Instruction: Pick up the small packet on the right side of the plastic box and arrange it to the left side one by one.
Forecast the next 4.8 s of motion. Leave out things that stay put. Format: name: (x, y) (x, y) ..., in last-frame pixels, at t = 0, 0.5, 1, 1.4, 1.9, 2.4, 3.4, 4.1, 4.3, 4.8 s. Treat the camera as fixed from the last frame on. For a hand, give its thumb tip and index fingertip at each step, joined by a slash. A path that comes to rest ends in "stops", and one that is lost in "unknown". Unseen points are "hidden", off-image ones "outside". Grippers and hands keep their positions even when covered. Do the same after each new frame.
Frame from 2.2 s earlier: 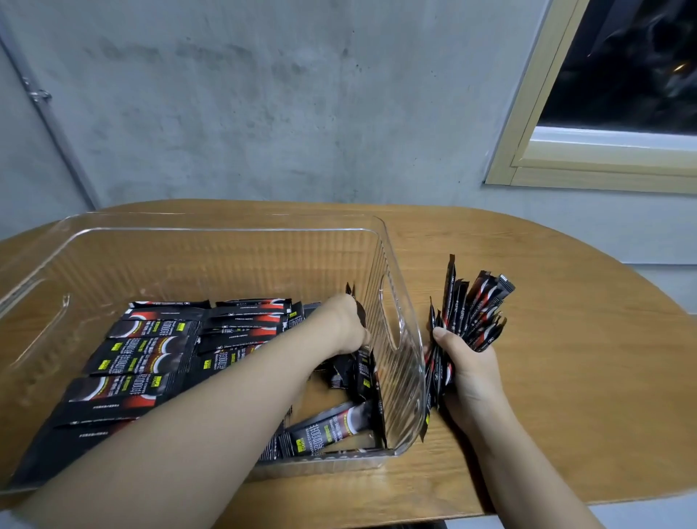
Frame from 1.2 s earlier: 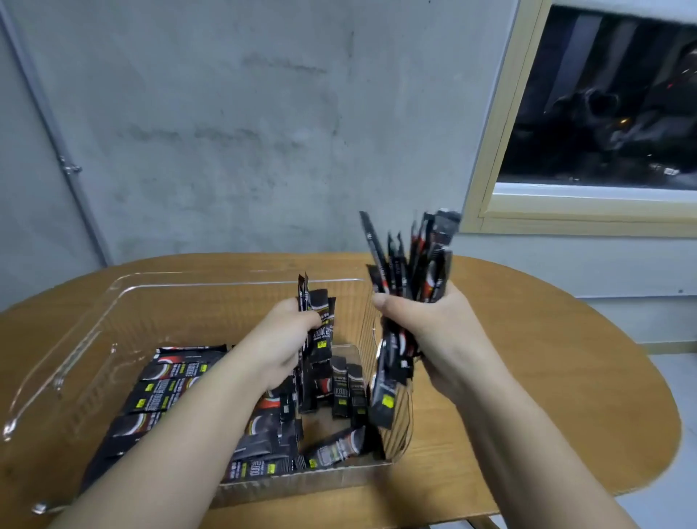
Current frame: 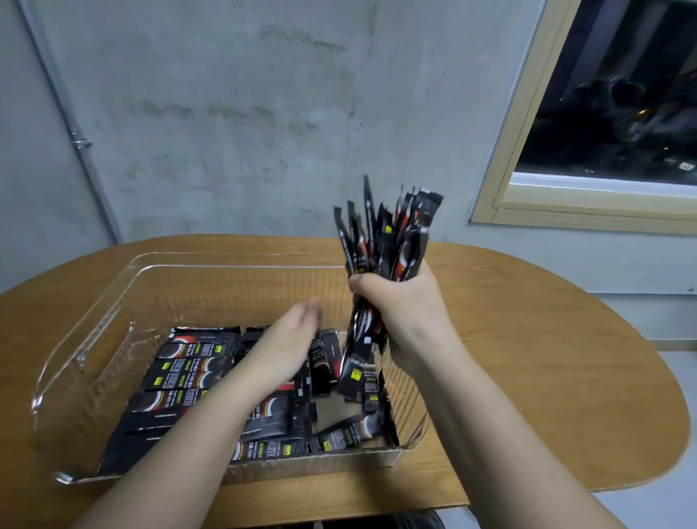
bundle of black coffee sachets: (381, 267) (496, 299) (469, 343) (467, 349) stops
black and red coffee sachet: hidden hidden hidden hidden hidden (373, 313) (362, 326) (346, 345) (352, 340) (356, 335)
black and red coffee sachet: hidden hidden hidden hidden hidden (373, 318) (347, 373) stops
black and red coffee sachet: hidden hidden hidden hidden hidden (375, 322) (351, 384) stops
black and red coffee sachet: hidden hidden hidden hidden hidden (371, 306) (360, 318) (349, 310) hidden hidden
left hand: (322, 305)/(323, 297) (353, 367)/(343, 336) (372, 350)/(354, 318) (382, 363)/(348, 327) (370, 341)/(357, 332) (371, 325)/(375, 308) (371, 339)/(360, 313) (357, 334)/(339, 312) (347, 357)/(336, 335) (346, 331)/(341, 326)
right hand: (350, 281)/(366, 261) (464, 297)/(469, 294) (441, 347)/(441, 341) (442, 353)/(442, 346) stops

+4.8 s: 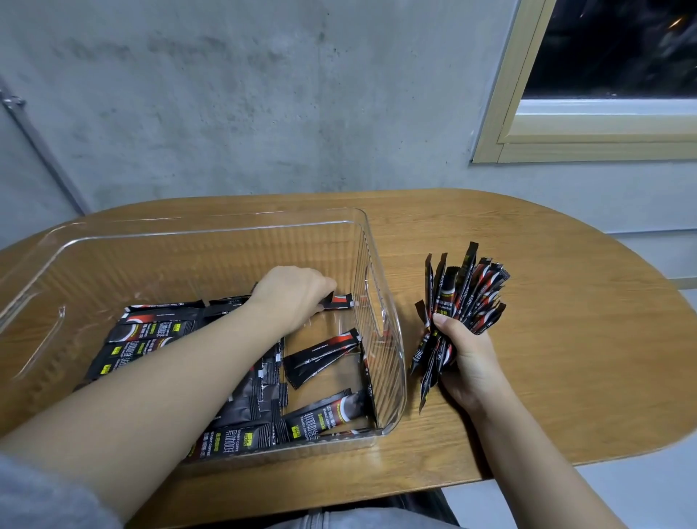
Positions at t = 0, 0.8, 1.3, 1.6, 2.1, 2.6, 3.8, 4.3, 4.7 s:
black and red coffee sachet: (332, 302) (319, 308) stops
black and red coffee sachet: (320, 347) (334, 322) (338, 317) (319, 322) stops
black and red coffee sachet: (322, 361) (321, 344) (325, 341) (336, 328) (328, 335) (321, 339) stops
black and red coffee sachet: hidden hidden hidden hidden hidden (287, 356) (276, 377) (276, 376) (278, 356)
left hand: (321, 298)/(316, 292) (336, 316)/(321, 305) (334, 347)/(315, 320) (333, 336)/(318, 318) (328, 333)/(327, 311) (275, 358)/(304, 365) (262, 378)/(305, 390) (264, 379)/(307, 390) (263, 361)/(290, 363)

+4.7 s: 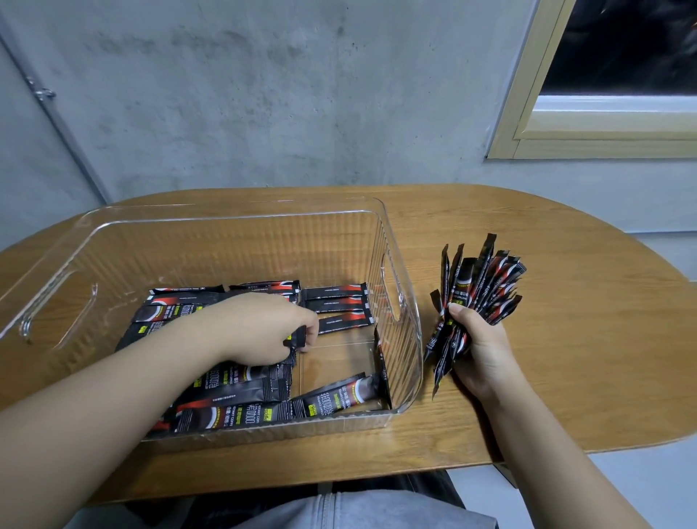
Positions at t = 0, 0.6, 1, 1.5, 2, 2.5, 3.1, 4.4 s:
black and red coffee sachet: (295, 339) (302, 310) (300, 312) (293, 289) (298, 296) (299, 291) (320, 314) (349, 296)
left hand: (281, 343)/(307, 346) (289, 321)/(320, 301) (291, 317)/(318, 296) (279, 301)/(315, 279) (290, 305)/(316, 289) (289, 302)/(316, 278) (303, 319)/(318, 317) (387, 291)/(371, 274)

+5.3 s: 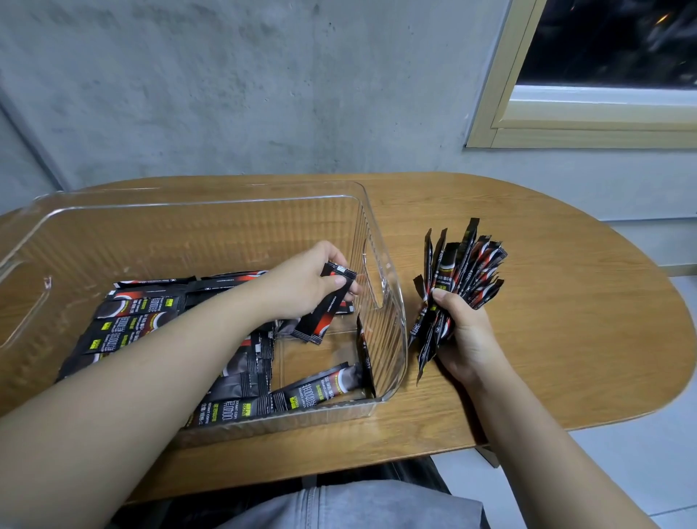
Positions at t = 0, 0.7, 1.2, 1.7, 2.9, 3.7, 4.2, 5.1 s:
black and red coffee sachet: (326, 304) (309, 284) (330, 319) (330, 324) (331, 320) stops
black coffee sachet with cup print: (364, 356) (364, 356) (364, 356) (364, 356) (354, 319) (319, 338) (330, 332) (325, 338)
left hand: (343, 275)/(347, 270) (336, 247)/(352, 248) (324, 331)/(327, 305) (323, 330)/(332, 307) (336, 302)/(338, 296) (319, 336)/(319, 302) (332, 330)/(332, 313) (327, 327)/(331, 313)

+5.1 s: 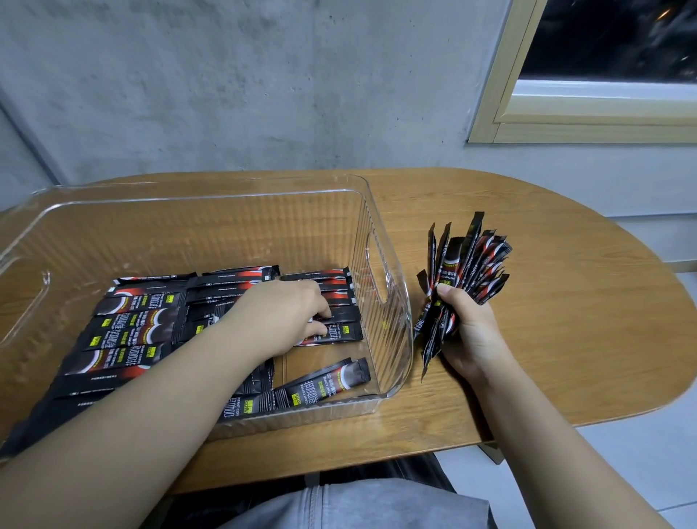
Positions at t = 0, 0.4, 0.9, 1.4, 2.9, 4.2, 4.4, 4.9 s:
black coffee sachet with cup print: (331, 334) (331, 334) (331, 334) (332, 333) (333, 336) (339, 335) (345, 332) (345, 332)
black coffee sachet with cup print: (328, 383) (328, 383) (328, 383) (328, 383) (328, 383) (328, 383) (328, 383) (337, 357)
black and red coffee sachet: (320, 371) (320, 371) (320, 371) (320, 371) (320, 371) (320, 371) (320, 371) (336, 347)
left hand: (330, 323)/(334, 309) (306, 306)/(305, 305) (286, 303)/(301, 303) (323, 350)/(327, 321) (326, 355)/(333, 307) (339, 340)/(325, 321) (339, 361)/(320, 343) (339, 363)/(337, 339)

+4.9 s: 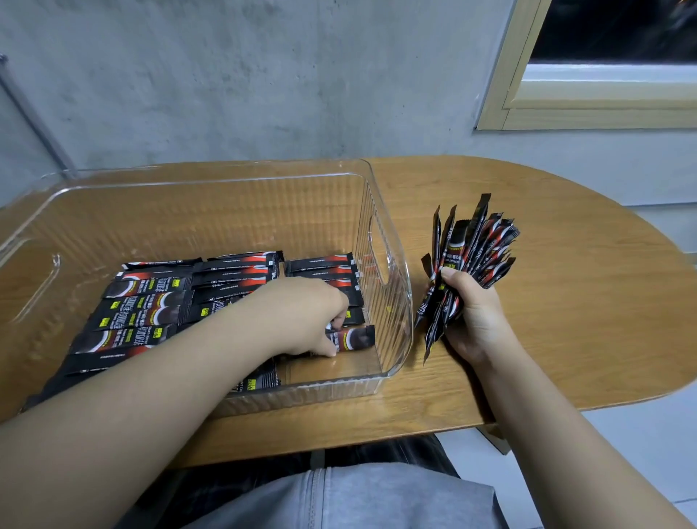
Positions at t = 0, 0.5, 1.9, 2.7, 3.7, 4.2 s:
black coffee sachet with cup print: (340, 340) (333, 328) (332, 353) (338, 356) (335, 349) (335, 349)
black and red coffee sachet: hidden hidden hidden hidden (325, 301) (359, 359)
left hand: (341, 346)/(340, 323) (343, 315)/(339, 318) (331, 329)/(323, 311) (344, 368)/(332, 342) (339, 297)/(361, 261) (368, 335)/(381, 328)

